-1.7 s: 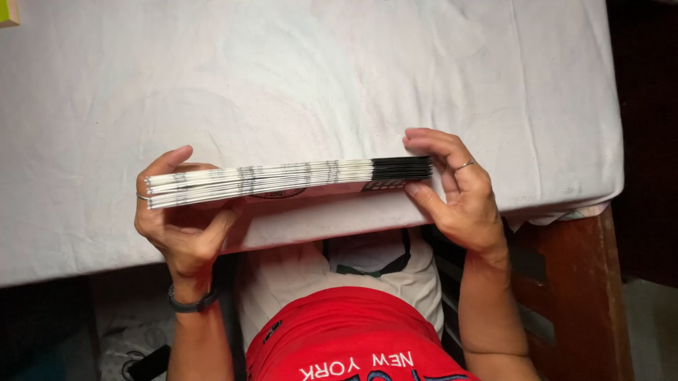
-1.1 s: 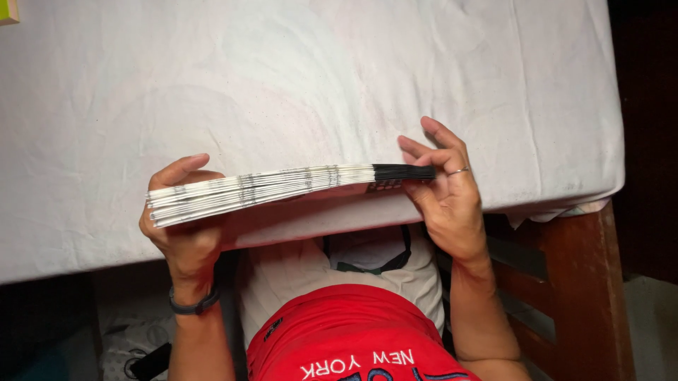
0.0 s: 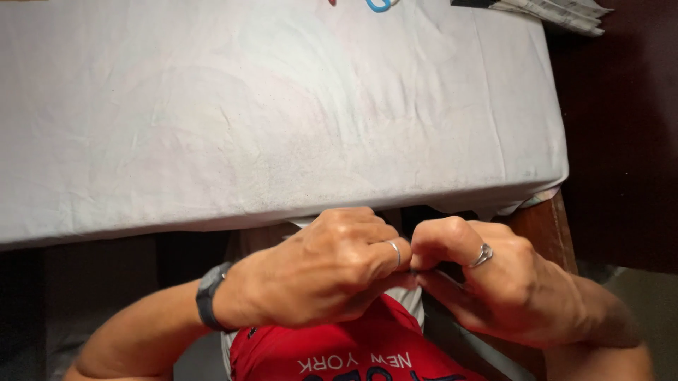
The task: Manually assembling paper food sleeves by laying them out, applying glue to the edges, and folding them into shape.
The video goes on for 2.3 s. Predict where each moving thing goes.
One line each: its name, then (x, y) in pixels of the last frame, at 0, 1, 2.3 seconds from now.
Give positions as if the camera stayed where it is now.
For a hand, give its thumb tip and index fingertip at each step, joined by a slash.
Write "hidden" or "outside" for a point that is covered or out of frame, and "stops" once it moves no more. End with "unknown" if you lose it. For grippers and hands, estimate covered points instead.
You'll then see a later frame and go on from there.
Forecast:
stack of paper sleeves: (411, 275) (373, 262) (410, 140)
left hand: (417, 280)/(395, 271) (364, 239)/(405, 240) (331, 154)/(357, 123)
right hand: (420, 273)/(419, 252) (403, 238)/(408, 235) (482, 150)/(473, 123)

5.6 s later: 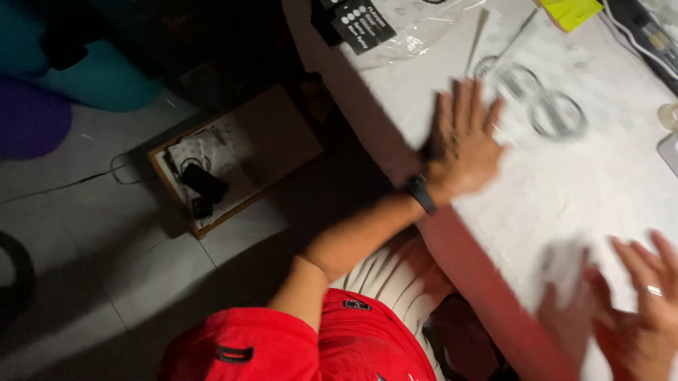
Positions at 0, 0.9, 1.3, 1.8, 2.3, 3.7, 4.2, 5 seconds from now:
shawarma paper sleeve: hidden (602, 248) (642, 276) (656, 290) (674, 332) outside outside outside
shawarma paper sleeve: hidden (563, 183) (612, 229) outside stops
shawarma paper sleeve: hidden (551, 147) (597, 190) (574, 202) (564, 197) (566, 208) stops
left hand: (514, 148)/(501, 96) (532, 212)/(545, 175) (577, 269)/(598, 227) (543, 221)/(587, 186) (520, 204)/(575, 192) outside outside outside
right hand: (578, 257)/(595, 237) (538, 281)/(557, 262) (592, 321)/(600, 297) (575, 327)/(586, 311) (600, 339)/(609, 326) outside outside outside

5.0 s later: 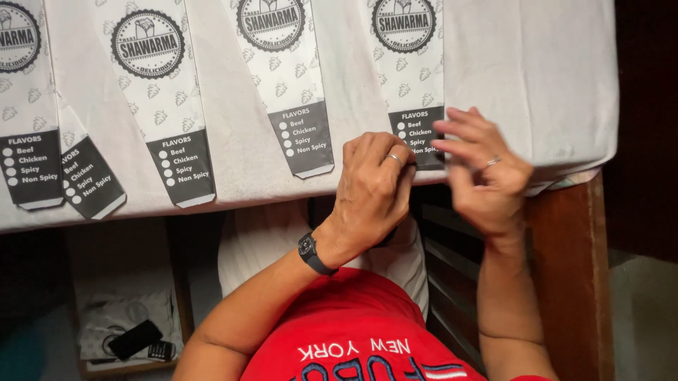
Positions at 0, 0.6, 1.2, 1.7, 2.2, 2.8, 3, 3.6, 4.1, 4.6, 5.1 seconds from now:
shawarma paper sleeve: (410, 66) (493, 57) (424, 66) stops
shawarma paper sleeve: (286, 69) (329, 75) (336, 78) (345, 80) (345, 75) (358, 72) stops
shawarma paper sleeve: (164, 93) (164, 93) (164, 93) (164, 93) (164, 93) (297, 81) (288, 88) (280, 90) (280, 90) (282, 88) (282, 84)
left hand: (406, 163)/(409, 162) (342, 178)/(366, 142) (350, 186)/(344, 171) (349, 185)/(343, 178) (313, 191)/(332, 166) (319, 155)/(327, 123) (313, 169)/(302, 148) (292, 187)/(290, 181) (298, 194)/(288, 183) (288, 179)/(287, 175) (280, 178)/(289, 170)
right hand: (449, 155)/(432, 147) (498, 137)/(486, 127) (403, 154)/(414, 128) (367, 181)/(370, 179) (370, 170)/(367, 171) (375, 176)/(354, 168) (383, 171)/(355, 159) (312, 187)/(311, 184) (311, 188)/(311, 185) (311, 175)/(314, 180) (319, 174)/(309, 178)

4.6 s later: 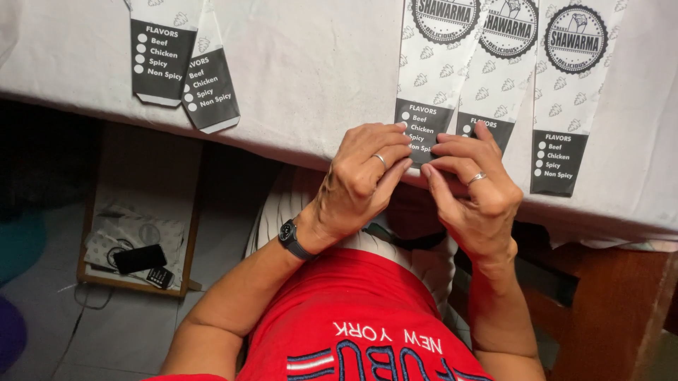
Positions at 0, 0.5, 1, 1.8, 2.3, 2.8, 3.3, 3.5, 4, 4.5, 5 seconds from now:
shawarma paper sleeve: (209, 48) (209, 48) (225, 34) (363, 52) (364, 53) (372, 52) (374, 46) (377, 50) (385, 46) stops
shawarma paper sleeve: (165, 21) (165, 21) (165, 21) (281, 28) (245, 41) (245, 41) (257, 41) (281, 45) (272, 46) (282, 46) (291, 29)
left hand: (408, 157)/(410, 153) (393, 154)/(410, 149) (261, 125)/(275, 75) (272, 105)/(286, 82) (335, 156)/(333, 152) (335, 142)/(330, 144) (268, 128)/(286, 100) (281, 139)/(301, 115) (265, 153)/(262, 138) (266, 128)/(275, 130) (309, 138)/(313, 118)
right hand: (429, 161)/(433, 166) (436, 163)/(430, 163) (436, 172)/(410, 161) (361, 166)/(353, 155) (355, 165)/(355, 162) (359, 154)/(360, 157) (364, 157)/(348, 151) (361, 156)/(347, 152) (289, 149)/(288, 149) (296, 140)/(293, 142) (304, 140)/(303, 142)

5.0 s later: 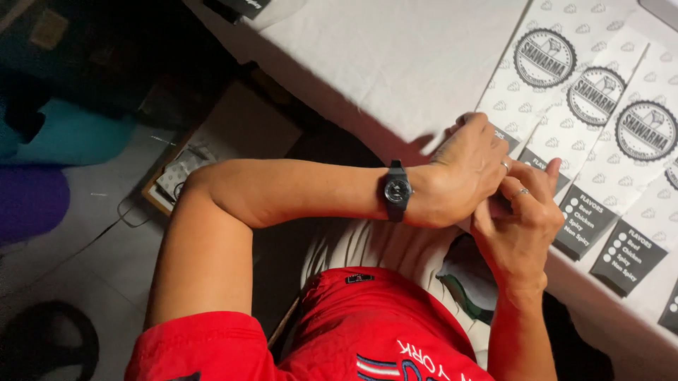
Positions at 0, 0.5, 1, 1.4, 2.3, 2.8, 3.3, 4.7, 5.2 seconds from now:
shawarma paper sleeve: (614, 175) (614, 175) (614, 175) (614, 175) (614, 175) (649, 170) (648, 170) (608, 169) (608, 169)
shawarma paper sleeve: (567, 132) (567, 132) (567, 132) (567, 132) (567, 132) (567, 132) (581, 134) (556, 126) (557, 128)
left hand: (478, 181)/(483, 166) (460, 189)/(490, 153) (476, 178)/(476, 160) (455, 181)/(469, 155) (465, 166)/(455, 148) (451, 157)/(474, 144) (595, 222)/(624, 200) (589, 209)/(605, 195) outside
right hand: (487, 183)/(487, 184) (485, 175)/(485, 177) (478, 177)/(482, 178) (481, 181)/(481, 179) (474, 178)/(484, 178) (608, 231)/(641, 213) (653, 252)/(662, 238) unknown

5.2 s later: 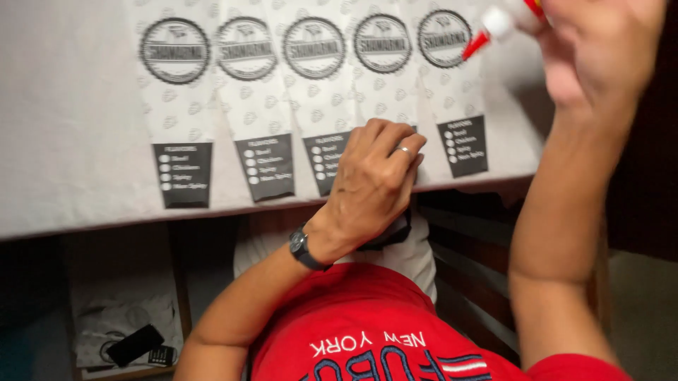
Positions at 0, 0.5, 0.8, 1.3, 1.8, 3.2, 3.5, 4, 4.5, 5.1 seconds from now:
shawarma paper sleeve: (453, 79) (452, 82) (452, 87) (450, 87) (451, 92) stops
shawarma paper sleeve: (385, 85) (385, 85) (385, 85) (385, 85) (385, 85) (386, 99) (387, 101) stops
shawarma paper sleeve: (322, 93) (322, 93) (322, 93) (322, 93) (322, 93) (322, 93) (322, 93) (322, 93) (322, 93) (325, 110)
white glue bottle with red nozzle: hidden (612, 170) (568, 170) (556, 172) (561, 174) (524, 174) (460, 182) (496, 186) (484, 186) (396, 191)
left hand: (412, 152)/(418, 144) (459, 170)/(454, 158) (456, 188)/(456, 155) (456, 188)/(455, 154) (461, 183)/(453, 156) (403, 187)/(401, 164) (379, 194)/(399, 165) (394, 179)/(393, 171) (373, 174)/(391, 168) (329, 198)/(328, 173)

